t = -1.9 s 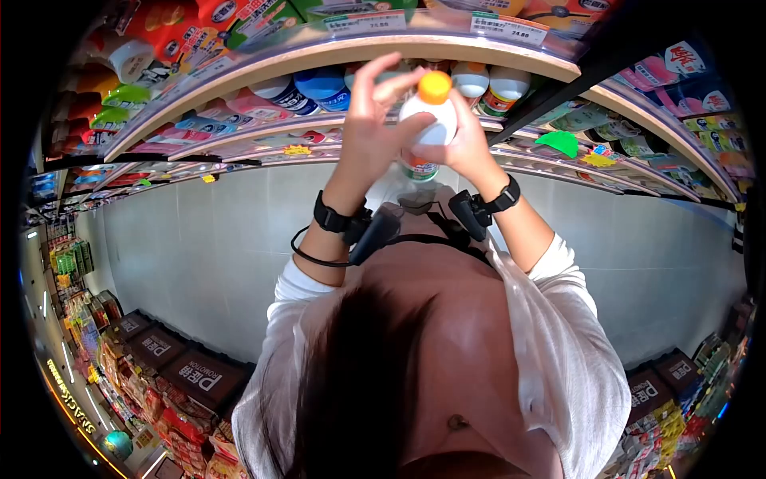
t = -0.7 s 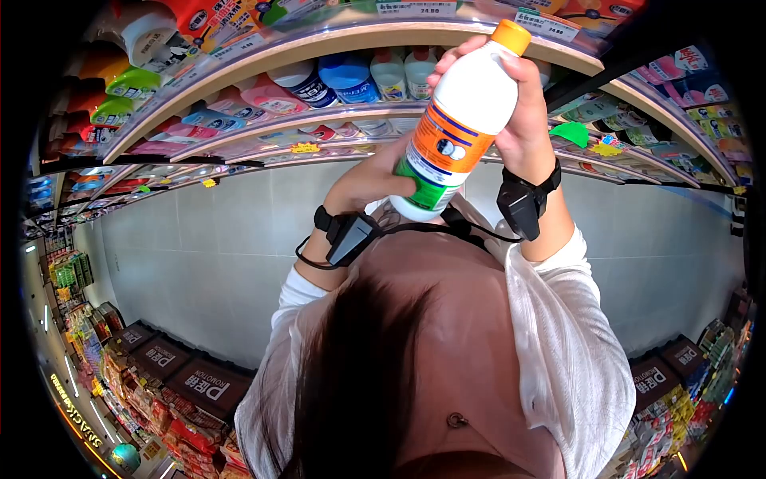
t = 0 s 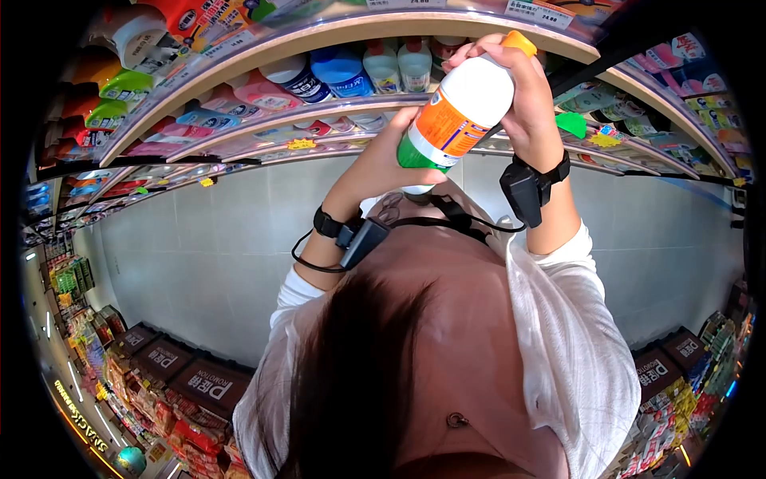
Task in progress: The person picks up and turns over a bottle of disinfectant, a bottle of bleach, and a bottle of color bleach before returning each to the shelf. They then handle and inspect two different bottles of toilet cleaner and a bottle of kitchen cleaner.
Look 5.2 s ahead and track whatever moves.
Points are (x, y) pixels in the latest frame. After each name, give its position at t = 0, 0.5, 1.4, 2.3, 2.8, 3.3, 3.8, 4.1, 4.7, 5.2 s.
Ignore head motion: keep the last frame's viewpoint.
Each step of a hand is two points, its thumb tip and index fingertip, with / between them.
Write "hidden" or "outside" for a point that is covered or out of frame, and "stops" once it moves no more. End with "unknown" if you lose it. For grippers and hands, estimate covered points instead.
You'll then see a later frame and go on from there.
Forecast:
white cleaner bottle with orange cap: (460, 114) (468, 126) (464, 145) (458, 77) (458, 65) (451, 57) (443, 59) stops
left hand: (444, 181)/(427, 107) (445, 193)/(436, 126) (465, 201)/(448, 121) (460, 92)/(447, 58) (452, 83)/(442, 56) (446, 80)/(435, 55) (440, 100)/(432, 77) (410, 124)/(401, 103) (390, 138)/(382, 117) (417, 88)/(406, 68)
right hand: (492, 47)/(477, 53) (506, 42)/(479, 52) (481, 97)/(471, 98) (442, 65)/(449, 60) (440, 57)/(446, 55) (434, 49)/(442, 45) (436, 46)/(442, 39) (425, 57)/(436, 37) (399, 49)/(404, 39) (407, 68)/(415, 59)

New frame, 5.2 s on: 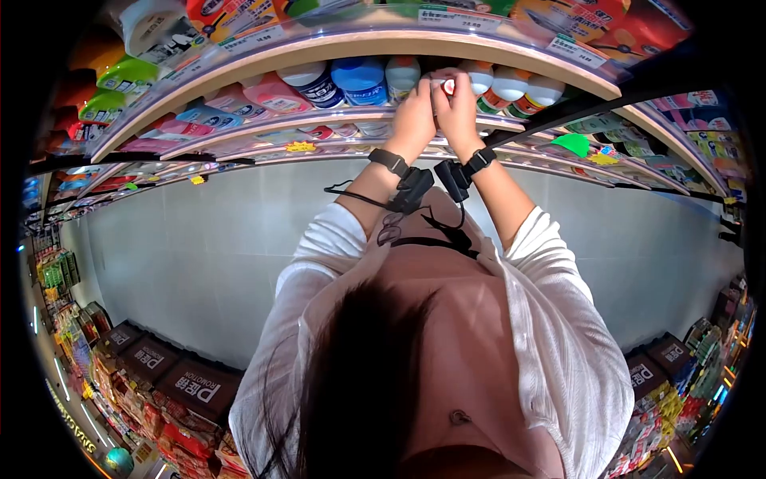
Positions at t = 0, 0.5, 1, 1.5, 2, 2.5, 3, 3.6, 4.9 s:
red-capped disinfectant bottle with blue and white label: (443, 93) (454, 98) (468, 151) (501, 156) (503, 164) (478, 122) (504, 157) (471, 127) (453, 129)
left hand: (439, 104)/(430, 83) (458, 99)/(449, 78) (479, 185)/(451, 120) (477, 226)/(477, 166) (472, 233)/(499, 189) (474, 180)/(444, 125) (474, 237)/(483, 178) (463, 176)/(429, 135) (447, 152)/(430, 111)
right hand: (435, 84)/(442, 76) (445, 86)/(453, 69) (466, 129)/(475, 106) (542, 101)/(527, 33) (562, 76)/(501, 80) (475, 111)/(482, 71) (557, 155)/(470, 91) (474, 90)/(480, 64) (454, 109)/(454, 96)

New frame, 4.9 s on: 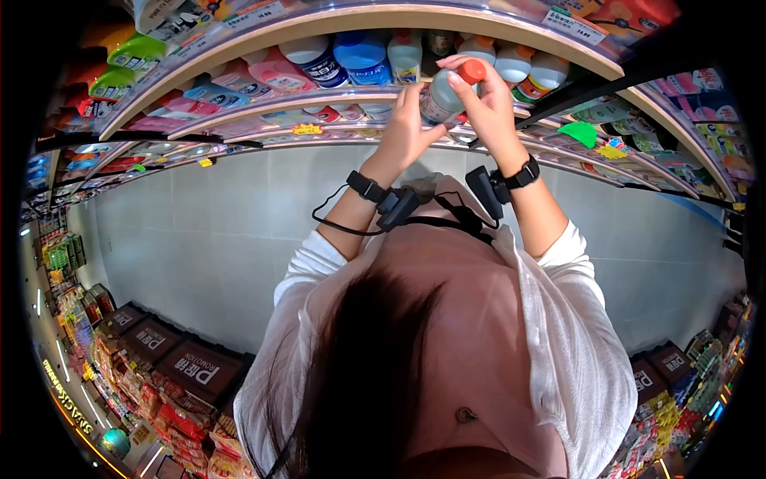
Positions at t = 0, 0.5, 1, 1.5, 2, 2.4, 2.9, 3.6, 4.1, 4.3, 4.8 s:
red-capped disinfectant bottle with blue and white label: (445, 96) (443, 67) (441, 61) stops
red-capped disinfectant bottle with yellow-striped label: (405, 56) (405, 56) (405, 56) (405, 56) (405, 56) (395, 61) (400, 66) (389, 108) (348, 108) (346, 104) (308, 155)
left hand: (445, 126)/(428, 85) (443, 83)/(428, 58) (443, 79)/(426, 55) (433, 73)/(423, 53) (425, 102)/(419, 80) (402, 102)/(383, 74) (411, 72)/(391, 56) (422, 125)/(383, 85) (373, 125)/(337, 86) (369, 124)/(337, 89) (227, 158)/(353, 61)
right hand: (447, 77)/(448, 66) (434, 59)/(440, 48) (429, 51)/(440, 54) (428, 48)/(435, 42) (422, 46)/(430, 30) (385, 44)/(394, 39) (390, 57)/(404, 48) (377, 99)/(391, 69) (356, 189)/(375, 102) (350, 180)/(365, 108) (360, 223)/(317, 197)

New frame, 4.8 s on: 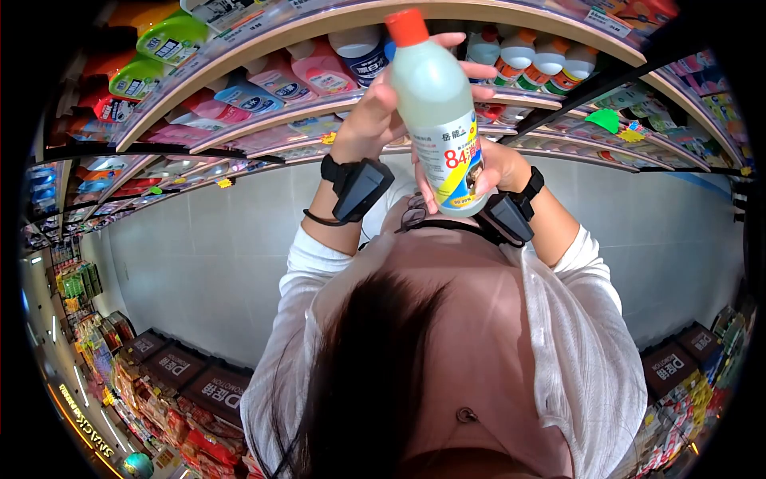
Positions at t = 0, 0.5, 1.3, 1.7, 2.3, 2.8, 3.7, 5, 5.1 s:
red-capped disinfectant bottle with yellow-striped label: (438, 117) (423, 107) (427, 125) (418, 108) (450, 126) (463, 88) (467, 49) (452, 41) (452, 41)
left hand: (369, 100)/(461, 39) (425, 62)/(422, 39) (397, 68)/(443, 56) (423, 73)/(408, 60) (452, 89)/(457, 80) (464, 69)/(456, 57) (464, 31)/(453, 23) (438, 57)/(424, 42) (419, 77)/(407, 64)
right hand: (483, 193)/(420, 174) (436, 168)/(419, 111) (470, 195)/(411, 166) (433, 171)/(430, 109) (449, 179)/(439, 126) (486, 130)/(485, 112) (504, 92)/(502, 81) (440, 51)/(451, 21) (422, 47)/(434, 15)

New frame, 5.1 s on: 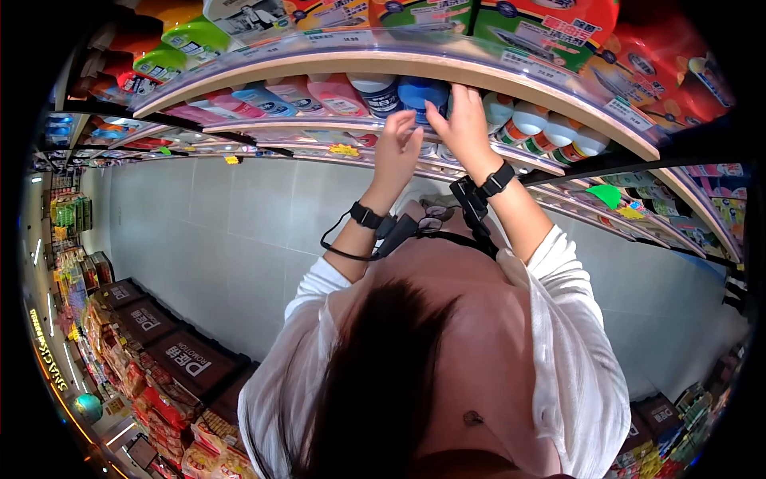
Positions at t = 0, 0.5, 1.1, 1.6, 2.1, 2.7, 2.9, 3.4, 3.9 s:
blue bleach bottle: (423, 96) (416, 103) (409, 154) (413, 177) (412, 179) (411, 183) (419, 165) (437, 186) (435, 198)
left hand: (420, 131)/(413, 115) (383, 163)/(379, 149) (395, 202)/(380, 134) (388, 239)/(416, 192) (379, 241)/(420, 207) (377, 268)/(426, 223) (413, 238)/(414, 175) (383, 242)/(414, 189) (370, 264)/(433, 234)
right hand: (429, 104)/(449, 73) (398, 86)/(421, 64) (406, 133)/(427, 107) (406, 139)/(417, 108) (431, 163)/(414, 135) (447, 148)/(429, 130) (417, 160)/(431, 128) (467, 194)/(419, 135) (491, 208)/(412, 127)

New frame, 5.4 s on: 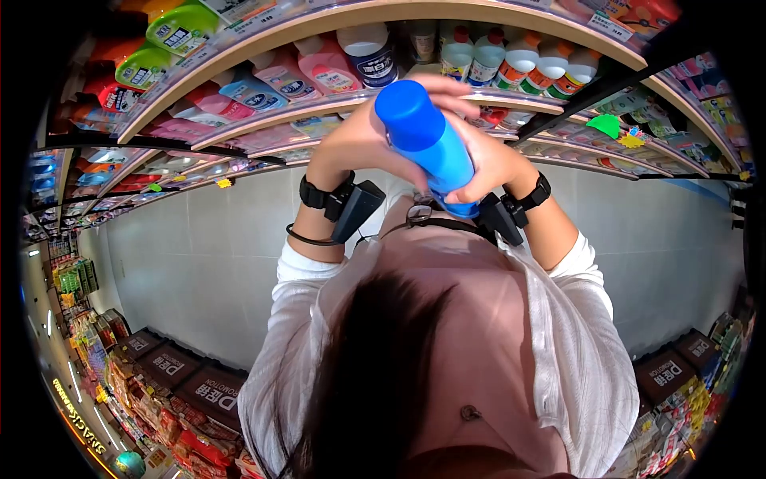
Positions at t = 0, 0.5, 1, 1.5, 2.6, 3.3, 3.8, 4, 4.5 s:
blue bleach bottle: (436, 150) (425, 89) (422, 50) (419, 49) stops
white bleach bottle with navy label: (370, 55) (370, 55) (370, 55) (370, 55) (370, 55) (357, 60) (361, 61) (353, 59) (350, 59)
left hand: (427, 194)/(455, 78) (445, 102)/(429, 62) (437, 57)/(423, 36) (431, 55)/(417, 47) (412, 42)/(394, 27) (306, 151)/(307, 139) (314, 159)/(317, 149) unknown
right hand: (450, 202)/(411, 112) (427, 119)/(424, 71) (423, 67)/(429, 44) (419, 64)/(432, 52) (409, 54)/(414, 25) (335, 34)/(347, 22) (341, 30)/(356, 15) (329, 42)/(347, 28) (329, 53)/(335, 40)

